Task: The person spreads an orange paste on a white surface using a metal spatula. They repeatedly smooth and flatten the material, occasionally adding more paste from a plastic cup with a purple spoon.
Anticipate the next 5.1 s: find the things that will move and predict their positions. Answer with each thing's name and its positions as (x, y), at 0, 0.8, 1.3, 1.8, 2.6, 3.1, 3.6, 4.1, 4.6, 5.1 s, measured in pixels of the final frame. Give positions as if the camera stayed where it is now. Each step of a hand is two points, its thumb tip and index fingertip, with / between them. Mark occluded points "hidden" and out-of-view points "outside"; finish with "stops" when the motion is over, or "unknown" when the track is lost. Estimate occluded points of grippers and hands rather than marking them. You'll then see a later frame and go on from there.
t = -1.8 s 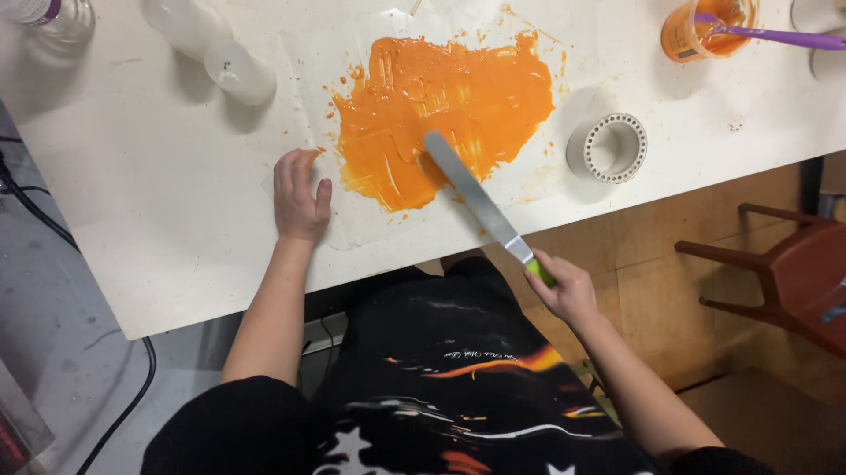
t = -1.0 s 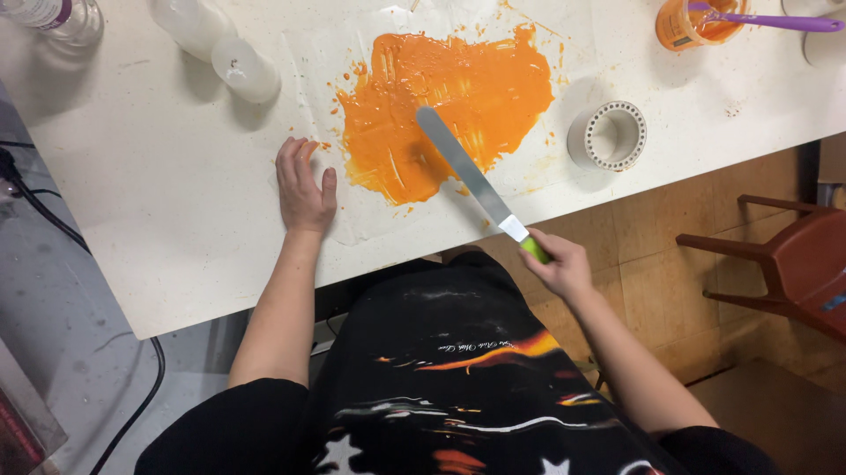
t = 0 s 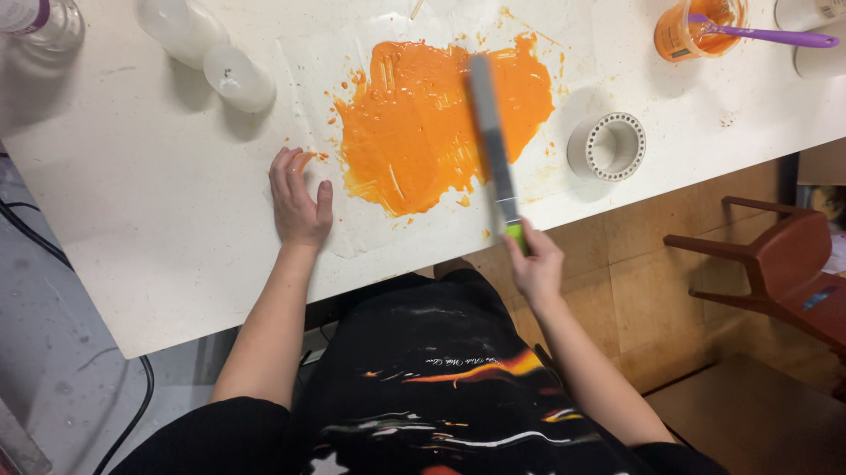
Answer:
metal offset spatula with green handle: (500, 165) (473, 170) (500, 149) (486, 143) (526, 124) (475, 134) (486, 129) (542, 125) (446, 150) (506, 143)
right hand: (505, 235)/(521, 215) (492, 243)/(503, 223) (501, 209)/(518, 191) (493, 213)/(507, 191) (522, 186)/(538, 168) (486, 196)/(498, 175) (497, 194)/(509, 173) (534, 178)/(551, 161) (461, 213)/(472, 190) (509, 211)/(525, 189)

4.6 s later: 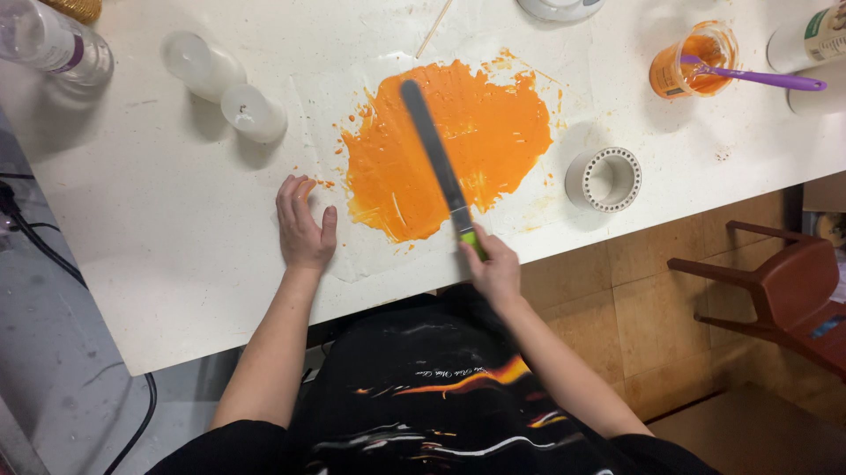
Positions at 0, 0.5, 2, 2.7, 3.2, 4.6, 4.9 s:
metal offset spatula with green handle: (447, 181) (505, 175) (532, 192) (543, 207) (533, 217) (406, 233) (456, 227)
right hand: (460, 241)/(471, 219) (507, 240)/(522, 219) (525, 255)/(542, 239) (536, 267)/(553, 250) (528, 274)/(542, 255) (430, 298)/(439, 276) (460, 292)/(473, 274)

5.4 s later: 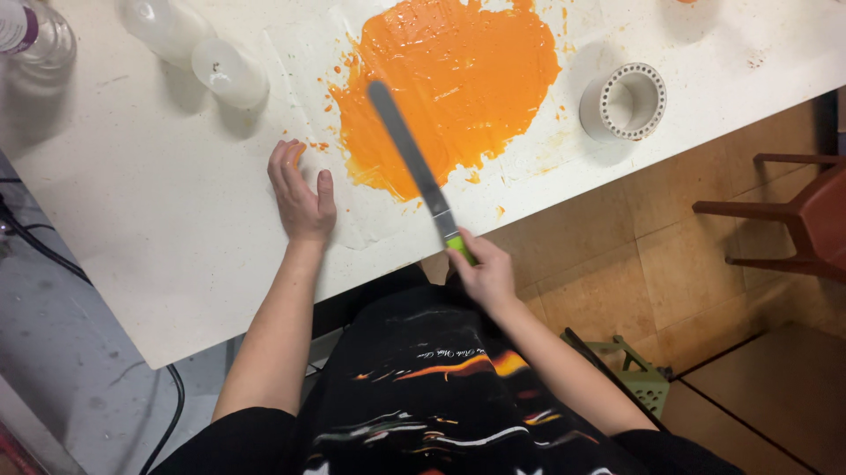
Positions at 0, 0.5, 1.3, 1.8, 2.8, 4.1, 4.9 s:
metal offset spatula with green handle: (424, 181) (513, 158) (519, 162) (537, 182) (600, 203) (484, 55) outside
left hand: (328, 165)/(300, 140) (328, 165)/(299, 139) (329, 164)/(299, 138) (328, 166)/(299, 143) (327, 164)/(297, 139) (309, 159)/(268, 146) (305, 161)/(267, 155)
right hand: (448, 249)/(458, 226) (517, 229)/(533, 207) (525, 226)/(541, 206) (544, 250)/(559, 229) (635, 259)/(610, 247) (555, 48)/(556, 35) outside

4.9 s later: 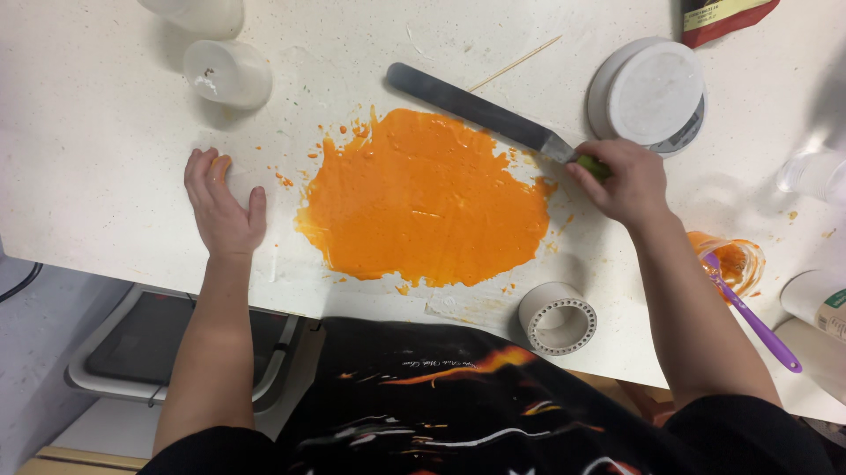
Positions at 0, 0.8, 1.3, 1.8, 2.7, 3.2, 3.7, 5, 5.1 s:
metal offset spatula with green handle: (505, 124) (452, 198) (539, 158) (554, 175) (411, 239) (332, 221) (402, 246) (369, 213) (407, 217)
left hand: (261, 185)/(227, 158) (259, 187)/(223, 159) (259, 186)/(223, 159) (258, 187)/(222, 158) (243, 204)/(221, 167) stops
right hand: (570, 169)/(579, 157) (507, 234)/(515, 224) (575, 221)/(587, 212) (588, 228)/(603, 217) (389, 294)/(410, 275) (328, 293)/(343, 270) (380, 307)/(399, 288) (350, 287)/(370, 265) (378, 287)/(398, 270)

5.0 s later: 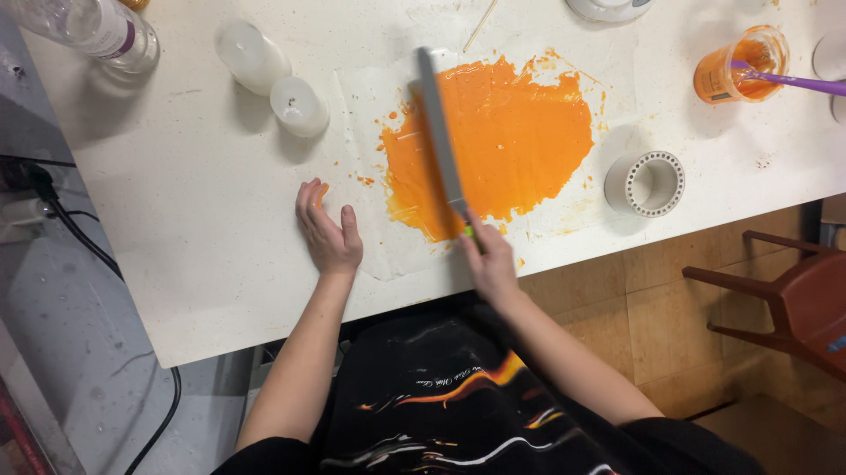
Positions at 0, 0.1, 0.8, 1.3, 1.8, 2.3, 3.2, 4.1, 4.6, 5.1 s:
metal offset spatula with green handle: (448, 162) (477, 155) (473, 195) (431, 221) (464, 211) (437, 237) (425, 213) (499, 298) (475, 273) (498, 269)
left hand: (349, 206)/(323, 184) (349, 206)/(323, 184) (349, 206)/(324, 184) (349, 206)/(324, 184) (349, 206)/(324, 184) (346, 209)/(323, 185) (371, 240)/(370, 217) (370, 216)/(440, 229) (421, 228)/(416, 240) (426, 245)/(414, 227)
right hand: (462, 236)/(469, 207) (482, 229)/(491, 206) (488, 260)/(493, 235) (455, 281)/(455, 254) (484, 280)/(486, 254) (468, 298)/(466, 271) (462, 292)/(461, 265) (562, 363)/(550, 330) (529, 332)/(517, 304) (546, 324)/(535, 297)

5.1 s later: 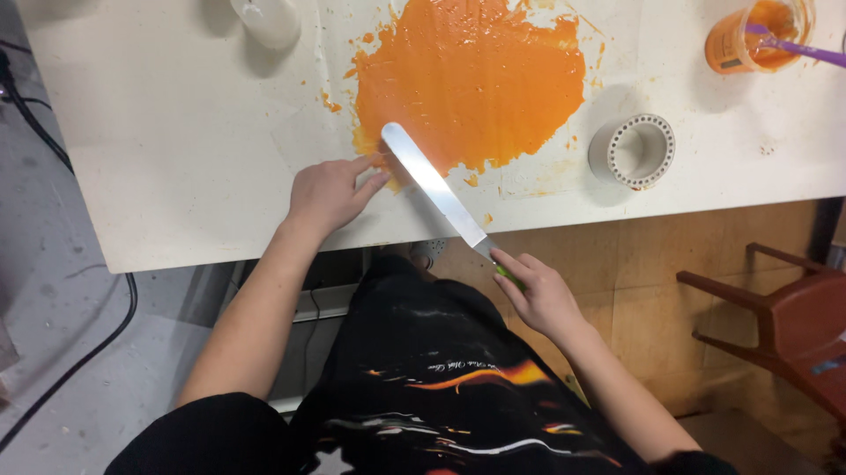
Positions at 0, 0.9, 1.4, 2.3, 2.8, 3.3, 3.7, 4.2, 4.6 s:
metal offset spatula with green handle: (457, 216) (490, 251) (474, 241) (411, 224) (409, 227) (403, 191) (412, 197) (424, 221) (479, 230)
left hand: (382, 177)/(376, 160) (352, 170)/(328, 143) (352, 170)/(328, 144) (351, 169)/(326, 144) (350, 167)/(322, 141) stops
right hand: (498, 278)/(492, 250) (526, 311)/(521, 285) (509, 296)/(504, 270) (455, 283)/(449, 259) (451, 287)/(445, 263) (437, 254)/(434, 229) (447, 261)/(443, 236) (470, 279)/(461, 253) (513, 285)/(507, 261)

